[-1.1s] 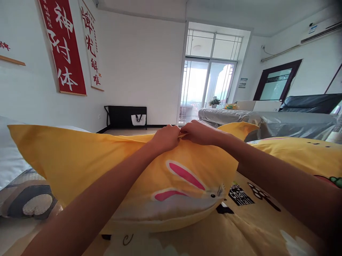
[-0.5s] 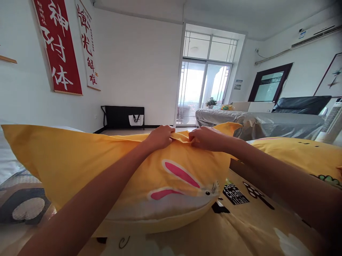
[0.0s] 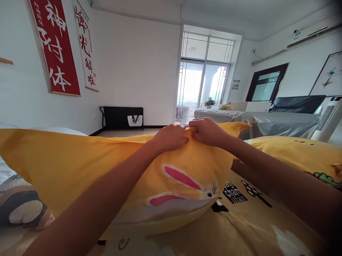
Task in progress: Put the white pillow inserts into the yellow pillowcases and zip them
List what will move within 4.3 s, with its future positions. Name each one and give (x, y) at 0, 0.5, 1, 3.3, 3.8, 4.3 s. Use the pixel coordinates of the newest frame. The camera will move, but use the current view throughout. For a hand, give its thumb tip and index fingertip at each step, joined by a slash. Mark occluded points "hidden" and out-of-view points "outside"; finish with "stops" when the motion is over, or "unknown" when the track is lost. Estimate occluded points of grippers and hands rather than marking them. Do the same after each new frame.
pillow in yellow rabbit-print pillowcase: (139, 183) (140, 187) (139, 188) (140, 164) (153, 197) (155, 184)
left hand: (186, 139)/(182, 139) (192, 142)/(189, 144) (195, 144)/(196, 141) unknown
right hand: (197, 133)/(196, 136) (206, 142)/(207, 143) (201, 141)/(199, 141) (246, 109)/(248, 107) (214, 126)/(222, 127) (195, 142)/(200, 144)

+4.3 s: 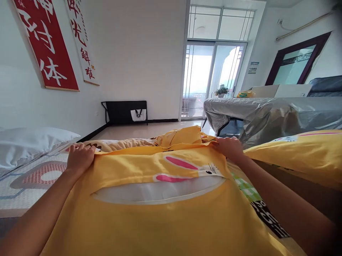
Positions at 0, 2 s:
pillow in yellow rabbit-print pillowcase: (158, 206) (153, 240)
left hand: (92, 151)/(92, 152) (69, 216)/(78, 199)
right hand: (212, 142)/(219, 144) (245, 216)/(239, 208)

